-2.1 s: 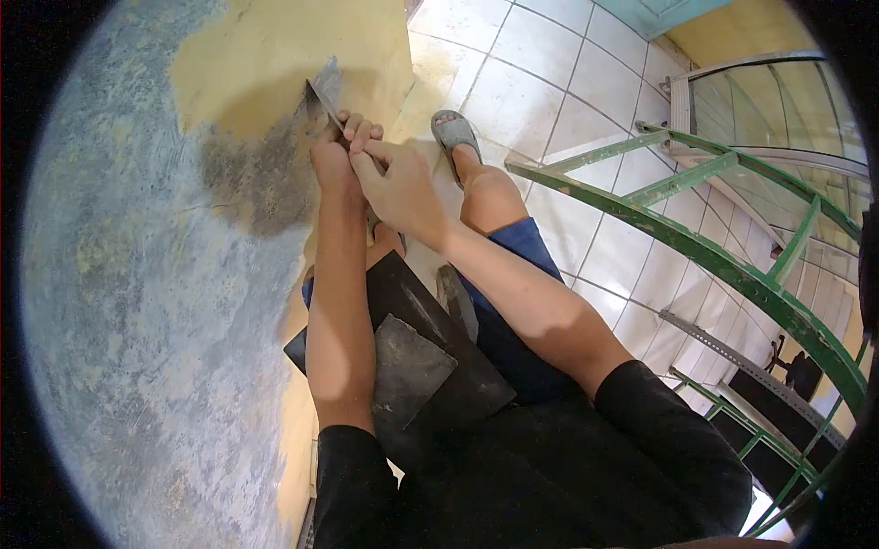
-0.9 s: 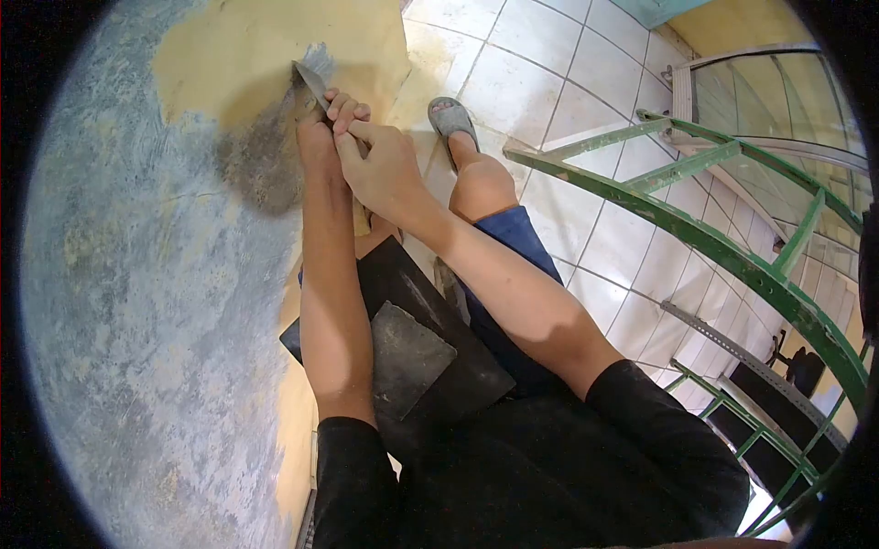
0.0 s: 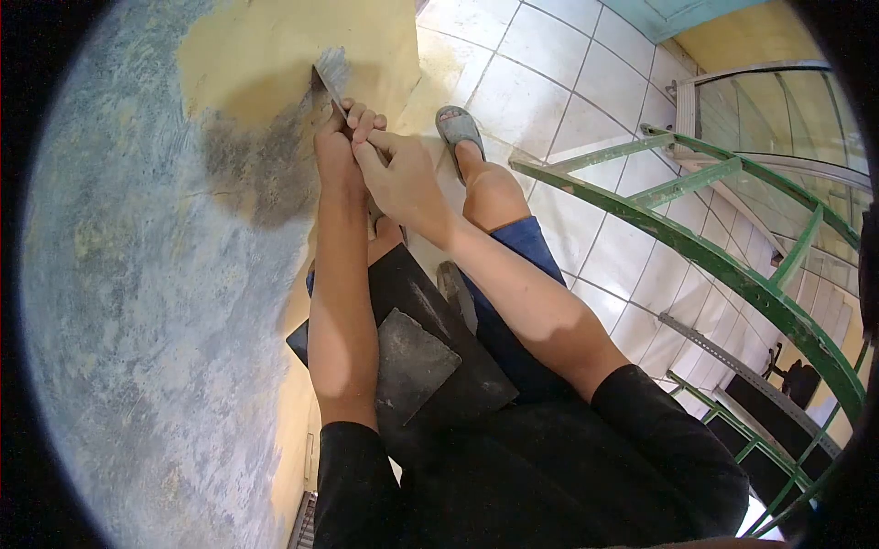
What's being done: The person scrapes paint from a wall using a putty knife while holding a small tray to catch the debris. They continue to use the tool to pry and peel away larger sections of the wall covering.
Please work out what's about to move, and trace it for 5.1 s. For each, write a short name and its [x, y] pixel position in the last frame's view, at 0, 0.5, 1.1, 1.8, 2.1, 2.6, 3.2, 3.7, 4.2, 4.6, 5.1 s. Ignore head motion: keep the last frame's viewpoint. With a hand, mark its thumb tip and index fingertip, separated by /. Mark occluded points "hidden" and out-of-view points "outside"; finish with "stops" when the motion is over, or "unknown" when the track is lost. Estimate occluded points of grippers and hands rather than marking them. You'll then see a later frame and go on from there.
metal putty knife: [336, 102] [356, 82] [334, 117] [331, 112] [323, 137] [339, 110] [334, 99] [320, 131] [340, 89] [312, 134] [292, 153]
left hand: [331, 99]/[345, 104] [352, 76]/[359, 80] [335, 121]/[340, 121] [329, 110]/[340, 118] [316, 129]/[328, 139] [335, 103]/[347, 112] [329, 94]/[339, 106] [318, 124]/[329, 133] [336, 83]/[351, 95] [307, 129]/[320, 139] [288, 146]/[304, 158]
right hand: [362, 143]/[366, 156] [373, 113]/[375, 127] [359, 157]/[361, 166] [359, 152]/[362, 163] [349, 180]/[350, 187] [362, 143]/[367, 157] [346, 142]/[351, 158] [346, 171]/[351, 183] [359, 125]/[360, 150] [340, 178]/[346, 190] [325, 201]/[332, 232]

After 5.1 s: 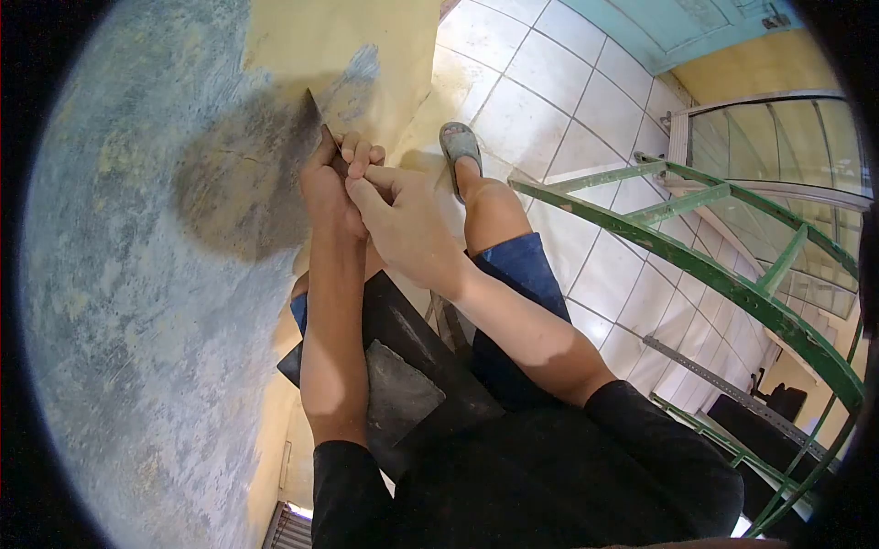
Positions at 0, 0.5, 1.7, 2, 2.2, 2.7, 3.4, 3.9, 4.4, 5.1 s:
metal putty knife: [328, 132] [336, 121] [381, 90] [349, 127] [343, 129] [384, 86] [368, 89] [373, 78] [362, 97] [379, 67]
left hand: [321, 127]/[336, 141] [332, 117]/[345, 130] [371, 87]/[390, 104] [342, 123]/[357, 137] [336, 123]/[351, 137] [376, 81]/[393, 99] [362, 87]/[378, 99] [364, 76]/[378, 89] [357, 92]/[368, 103] [371, 64]/[388, 75]
right hand: [358, 181]/[359, 213] [364, 169]/[365, 197] [395, 116]/[396, 143] [375, 164]/[377, 182] [370, 167]/[372, 186] [397, 114]/[397, 141] [394, 134]/[392, 144] [394, 120]/[392, 133] [389, 137]/[389, 148] [398, 105]/[397, 117]

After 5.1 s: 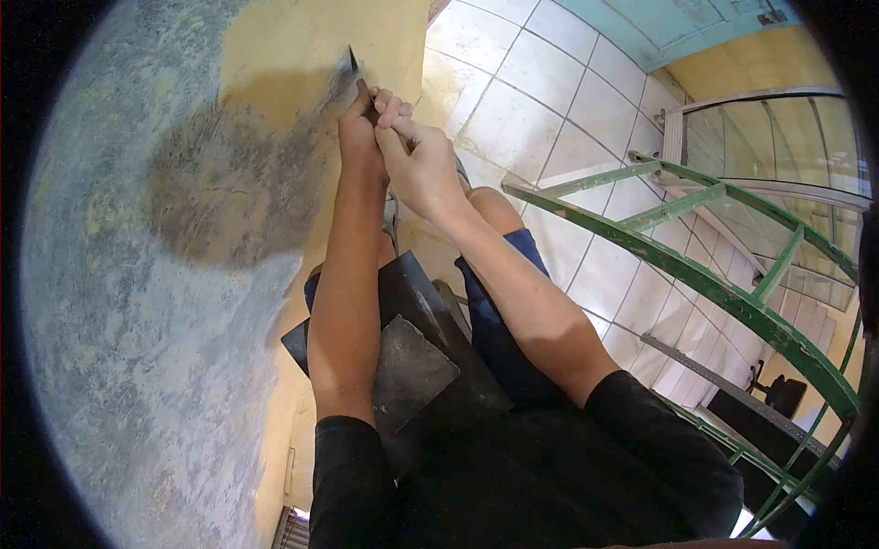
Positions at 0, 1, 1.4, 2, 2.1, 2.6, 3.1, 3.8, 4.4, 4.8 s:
metal putty knife: [364, 85] [351, 110] [363, 82] [345, 114] [350, 104] [353, 102] [355, 103] [348, 90] [397, 112] [418, 146]
left hand: [357, 80]/[374, 92] [344, 106]/[362, 118] [355, 79]/[371, 93] [336, 109]/[351, 119] [340, 98]/[353, 109] [344, 96]/[363, 106] [355, 95]/[364, 104] [345, 91]/[350, 98] [383, 107]/[407, 121] [383, 166]/[368, 176]
right hand: [384, 126]/[385, 138] [381, 151]/[383, 166] [383, 123]/[385, 140] [374, 157]/[379, 172] [372, 148]/[375, 165] [382, 145]/[386, 162] [389, 145]/[389, 158] [367, 140]/[367, 154] [405, 131]/[401, 149] [424, 154]/[424, 163]

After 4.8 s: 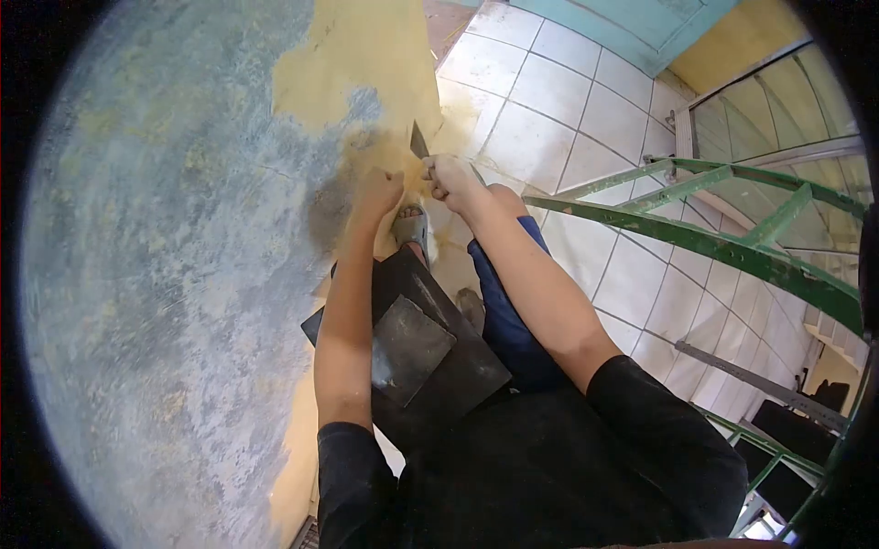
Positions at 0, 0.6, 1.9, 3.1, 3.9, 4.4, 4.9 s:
metal putty knife: [422, 150] [383, 163] [365, 168] [364, 177] [363, 180] [372, 183] [368, 185]
stacked black and grey sandpaper sheets: [407, 347] [397, 372] [409, 355] [409, 355] [409, 355] [414, 355] [400, 372]
left hand: [399, 171]/[388, 181] [376, 306]/[372, 303] [389, 194]/[368, 163] [374, 194]/[358, 169] [375, 204]/[356, 176] [426, 263]/[402, 240] [383, 330]/[351, 289]
right hand: [426, 156]/[427, 163] [397, 182]/[393, 177] [379, 187]/[377, 190] [375, 196]/[370, 203] [377, 200]/[378, 208] stops

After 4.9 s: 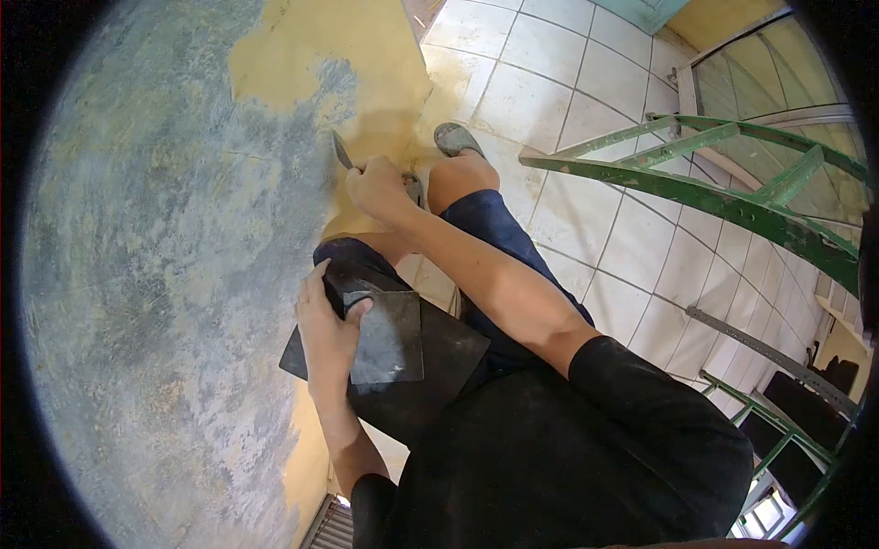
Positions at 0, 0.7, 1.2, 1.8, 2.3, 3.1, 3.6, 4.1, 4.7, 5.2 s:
left hand: [365, 303]/[329, 264] [352, 299]/[312, 262] [324, 234]/[318, 225] [332, 226]/[340, 237] [337, 227]/[337, 224] [331, 220]/[306, 202] [335, 224]/[307, 206] [329, 223]/[304, 207] stops

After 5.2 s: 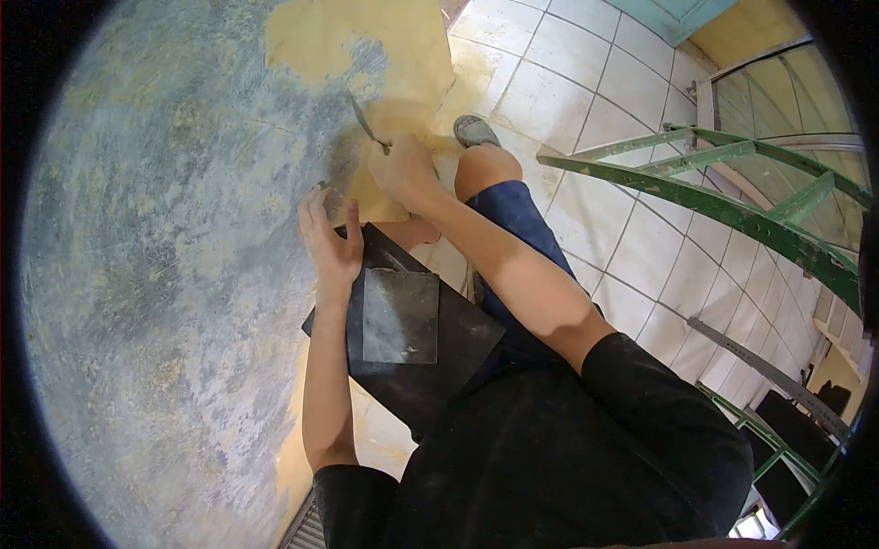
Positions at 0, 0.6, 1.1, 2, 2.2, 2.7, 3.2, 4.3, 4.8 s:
metal putty knife: [365, 125] [370, 123] [378, 119] [372, 114] [372, 112] [376, 110] [375, 113] [389, 109] [390, 102]
right hand: [376, 145]/[375, 155] [383, 138]/[381, 144] [383, 135]/[388, 147] [387, 129]/[392, 140] [385, 128]/[391, 140] [387, 125]/[392, 132] [387, 132]/[391, 139] [399, 125]/[401, 135] [399, 121]/[401, 127]

